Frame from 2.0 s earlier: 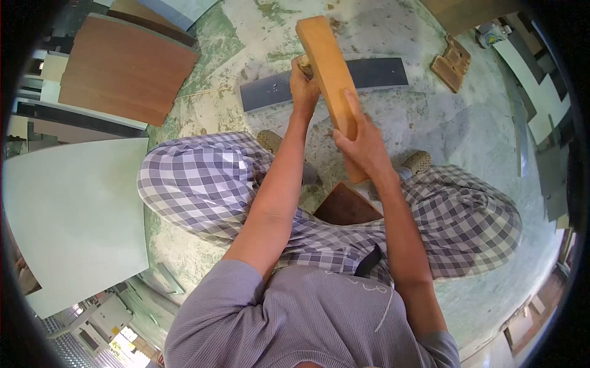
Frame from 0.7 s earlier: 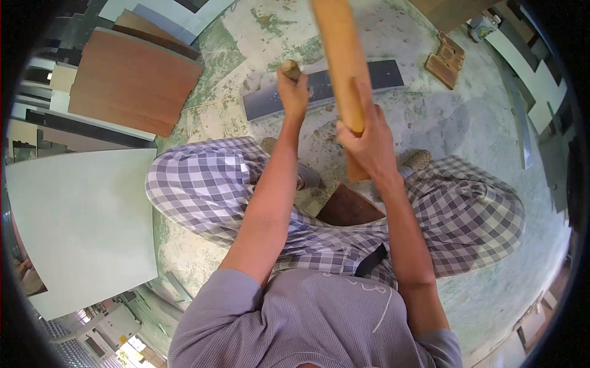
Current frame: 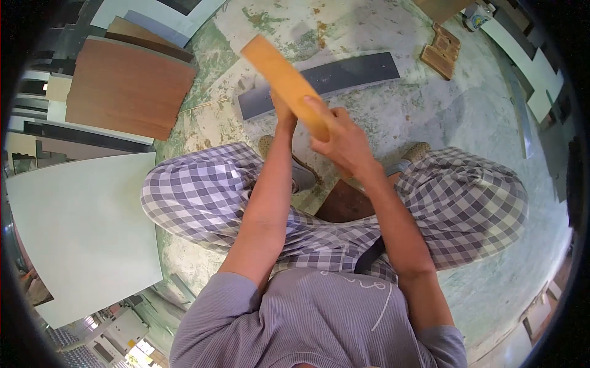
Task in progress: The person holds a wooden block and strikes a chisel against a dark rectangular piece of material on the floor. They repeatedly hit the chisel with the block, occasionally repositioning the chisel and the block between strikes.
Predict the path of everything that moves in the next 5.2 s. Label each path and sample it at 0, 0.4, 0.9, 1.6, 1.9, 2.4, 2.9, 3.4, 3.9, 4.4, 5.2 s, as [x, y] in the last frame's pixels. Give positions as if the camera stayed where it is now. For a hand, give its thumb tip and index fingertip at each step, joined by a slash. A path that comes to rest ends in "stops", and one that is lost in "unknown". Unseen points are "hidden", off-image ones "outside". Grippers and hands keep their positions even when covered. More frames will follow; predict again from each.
long orange-brown wooden block: [297, 95] [357, 75] [290, 71] [289, 81] [287, 103] [258, 111] [250, 99] [254, 98] [249, 104] [253, 102] [248, 106]
wooden-handled chisel: [263, 88] [255, 97] [276, 101] [281, 96] [283, 82] hidden hidden hidden hidden hidden hidden
left hand: [296, 79]/[283, 71] [260, 87]/[254, 92] [281, 94]/[269, 93] [292, 94]/[278, 92] [290, 82]/[282, 81] [273, 87]/[277, 80] [261, 87]/[267, 81] [260, 90]/[263, 86] [261, 91]/[265, 86] [268, 90]/[265, 86] [262, 91]/[265, 85]
right hand: [315, 139]/[311, 99] [346, 96]/[366, 67] [281, 81]/[297, 51] [285, 97]/[294, 63] [285, 135]/[299, 83] [265, 147]/[270, 95] [263, 127]/[261, 87] [272, 129]/[273, 91] [268, 136]/[260, 94] [270, 132]/[267, 93] [263, 136]/[259, 97]

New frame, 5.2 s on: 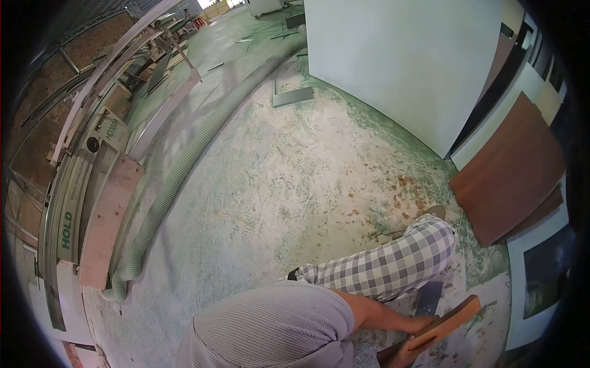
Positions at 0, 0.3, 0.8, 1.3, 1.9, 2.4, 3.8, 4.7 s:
long orange-brown wooden block: [435, 332] [435, 332] [434, 334] [431, 355] [429, 355] outside [445, 359] outside
wooden-handled chisel: hidden hidden hidden hidden hidden [434, 332] hidden [436, 312]
left hand: [437, 327]/[439, 327] [435, 326]/[438, 326] [436, 326]/[441, 329] [435, 341]/[437, 340] [430, 346]/[436, 342] [435, 337]/[441, 328] [434, 339]/[442, 334] [438, 316]/[438, 310]
right hand: [412, 336]/[435, 337] [411, 336]/[434, 337] [409, 341]/[432, 342] [413, 358]/[434, 360] [408, 357]/[430, 362] outside outside outside

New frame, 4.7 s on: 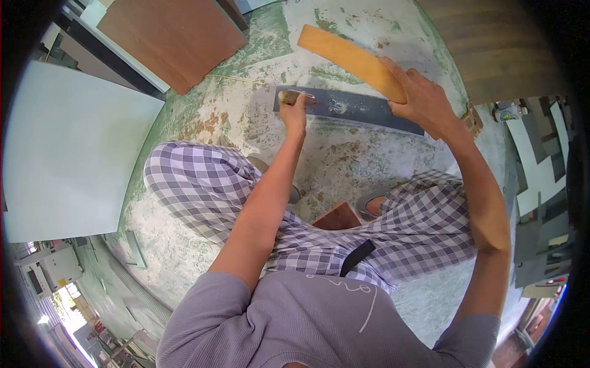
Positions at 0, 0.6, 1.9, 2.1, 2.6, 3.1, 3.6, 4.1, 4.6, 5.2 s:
long orange-brown wooden block: [371, 71] [347, 96] [344, 99] [333, 95] [347, 83] [350, 78] [352, 87] [345, 95] [375, 69] [361, 82]
wooden-handled chisel: [298, 98] [319, 108] hidden hidden [297, 101] [306, 99] [325, 98] [321, 99] [312, 93] [335, 83]
left hand: [302, 94]/[297, 95] [330, 98]/[324, 90] [324, 100]/[314, 93] [323, 100]/[318, 93] [304, 98]/[299, 95] [315, 97]/[307, 95] [333, 100]/[324, 90] [331, 98]/[321, 89] [324, 92]/[310, 86] [345, 90]/[339, 75]
right hand: [399, 103]/[387, 58] [383, 127]/[360, 83] [382, 124]/[359, 83] [380, 126]/[352, 84] [382, 115]/[363, 73] [386, 109]/[368, 67] [388, 126]/[371, 80] [389, 129]/[370, 81] [404, 111]/[395, 59] [389, 122]/[384, 74]

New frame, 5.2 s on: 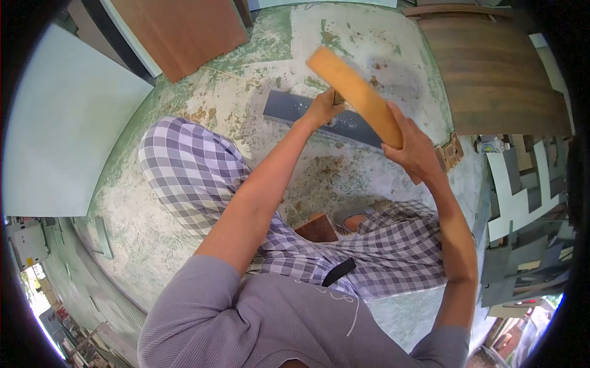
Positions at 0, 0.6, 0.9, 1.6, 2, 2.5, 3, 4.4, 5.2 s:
long orange-brown wooden block: [369, 106] [375, 112] [382, 138] [390, 133] [391, 143] [381, 155] [385, 162] [398, 144] [370, 168]
wooden-handled chisel: [336, 99] [333, 88] [333, 84] [354, 100] [360, 106] [351, 117] [353, 122] [344, 123] [347, 129]
left hand: [345, 108]/[342, 92] [347, 92]/[335, 82] [343, 85]/[330, 80] [361, 108]/[359, 95] [364, 115]/[365, 102] [371, 123]/[369, 111] [373, 132]/[375, 121] [357, 129]/[352, 113] [359, 135]/[361, 128]
right hand: [388, 148]/[392, 102] [376, 145]/[393, 107] [372, 167]/[396, 143] [365, 164]/[398, 145] [373, 165]/[408, 150] [367, 174]/[396, 157] [379, 175]/[410, 168] [371, 170]/[407, 156] [357, 175]/[385, 168]

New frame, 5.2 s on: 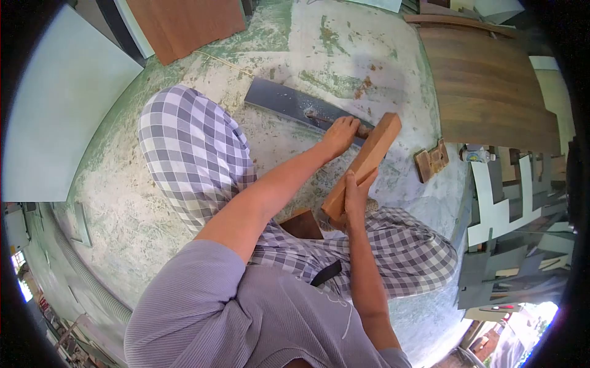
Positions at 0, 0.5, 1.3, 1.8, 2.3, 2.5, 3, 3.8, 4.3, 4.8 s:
long orange-brown wooden block: [363, 166] [407, 165] [365, 145] [352, 83] [337, 91] [357, 99] [387, 106] [394, 102] [366, 98] [356, 106]
wooden-handled chisel: [341, 126] [340, 121] [330, 110] [313, 86] [310, 89] [301, 84] [273, 93] [318, 90] [322, 90] [318, 93]
left hand: [352, 133]/[355, 126] [350, 128]/[353, 120] [345, 115]/[346, 103] [322, 91]/[313, 80] [318, 89]/[310, 77] [309, 86]/[302, 78] [273, 83]/[267, 83] [325, 94]/[325, 78] [331, 91]/[330, 76] [332, 89]/[323, 78]
right hand: [350, 172]/[377, 167] [385, 175]/[408, 173] [351, 163]/[380, 146] [361, 109]/[371, 63] [343, 115]/[342, 75] [358, 127]/[363, 87] [386, 129]/[399, 92] [384, 128]/[410, 84] [367, 126]/[383, 82] [356, 133]/[365, 93]

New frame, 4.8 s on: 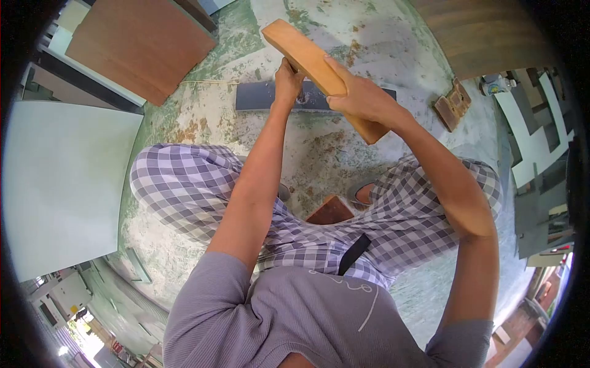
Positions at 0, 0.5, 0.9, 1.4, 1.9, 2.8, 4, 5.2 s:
long orange-brown wooden block: [324, 75] [328, 52] [338, 49] [345, 86] [363, 84] [376, 79] [402, 120] [384, 118]
wooden-handled chisel: [297, 77] [298, 67] [303, 69] [304, 93] [285, 88] [323, 79] [349, 113] [332, 100]
dark rectangular board: [314, 97] [314, 97] [314, 97] [312, 115] [310, 116] [320, 114] [319, 113] [300, 103]
left hand: [307, 68]/[296, 61] [308, 63]/[299, 55] [312, 67]/[305, 58] [317, 79]/[304, 75] [289, 74]/[282, 78] [333, 77]/[325, 68] [371, 119]/[370, 105] [352, 105]/[350, 92]
right hand: [333, 103]/[329, 58] [337, 81]/[341, 29] [344, 75]/[350, 28] [347, 106]/[350, 64] [363, 103]/[372, 66] [375, 98]/[386, 64] [389, 131]/[415, 120] [361, 135]/[393, 123]

